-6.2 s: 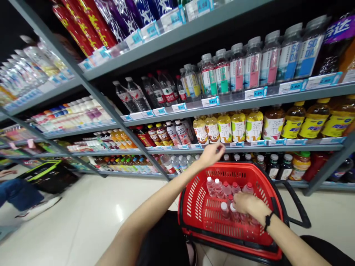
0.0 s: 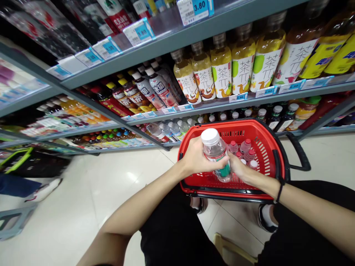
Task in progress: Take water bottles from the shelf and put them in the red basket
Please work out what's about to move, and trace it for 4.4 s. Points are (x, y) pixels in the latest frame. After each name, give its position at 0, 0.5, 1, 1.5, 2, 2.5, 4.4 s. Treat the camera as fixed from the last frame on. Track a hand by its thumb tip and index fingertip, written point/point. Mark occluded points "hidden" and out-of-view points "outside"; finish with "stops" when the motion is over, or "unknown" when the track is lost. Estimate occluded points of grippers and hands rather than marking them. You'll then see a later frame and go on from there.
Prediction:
green-label soda water bottle: (217, 155) (217, 156) (216, 156) (217, 156) (217, 156) (217, 155) (208, 163)
left hand: (227, 157)/(223, 148) (225, 156)/(221, 148) (224, 155)/(220, 148) (224, 150)/(217, 146) (225, 148)/(217, 142) (223, 148)/(217, 142) (209, 166)/(207, 159)

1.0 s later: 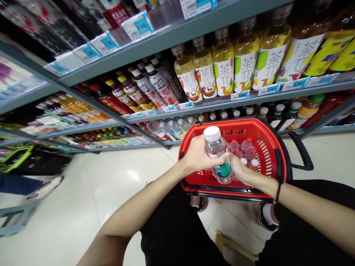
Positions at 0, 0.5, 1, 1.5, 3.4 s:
green-label soda water bottle: (218, 155) (219, 155) (219, 155) (218, 154) (209, 161)
left hand: (226, 154)/(222, 147) (226, 149)/(219, 145) (227, 147)/(219, 141) (225, 147)/(219, 141) (210, 165)/(208, 158)
right hand: (219, 149)/(211, 159) (220, 152)/(210, 163) (219, 151)/(208, 162) (219, 149)/(210, 159) (239, 162)/(243, 165)

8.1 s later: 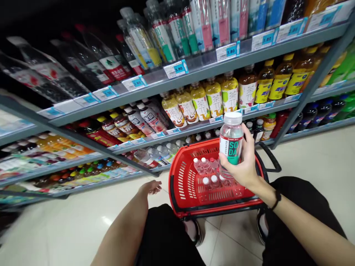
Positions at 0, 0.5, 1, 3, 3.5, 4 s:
green-label soda water bottle: (231, 146) (224, 152) (224, 171) (226, 179) (225, 178) (224, 169)
right hand: (219, 157)/(242, 125) (215, 159)/(227, 139) (224, 154)/(206, 161) (233, 155)/(213, 169) (230, 154)/(210, 165) (222, 143)/(213, 153)

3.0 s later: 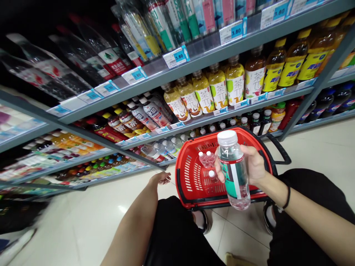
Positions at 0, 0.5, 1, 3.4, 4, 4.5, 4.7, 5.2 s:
green-label soda water bottle: (234, 171) (232, 170) (230, 162) (228, 157) (233, 154) (235, 156) (236, 154) (236, 157)
right hand: (242, 146)/(219, 161) (238, 145)/(216, 157) (228, 135)/(219, 145) (224, 143)/(227, 143) (239, 129)/(225, 143) (242, 126)/(221, 136) (257, 122)/(222, 132) (251, 127)/(224, 139)

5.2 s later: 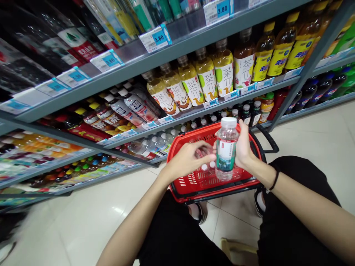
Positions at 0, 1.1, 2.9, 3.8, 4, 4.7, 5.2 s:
green-label soda water bottle: (226, 149) (195, 172) (197, 171) (197, 171) (197, 171) (197, 171) hidden
pink-label soda water bottle: outside outside outside outside outside (186, 69) (205, 141)
left hand: (218, 159)/(214, 152) (193, 172)/(189, 166) (198, 161)/(196, 157) (175, 148)/(177, 140) (174, 148)/(175, 141) (174, 138)/(181, 133) (206, 146)/(203, 134)

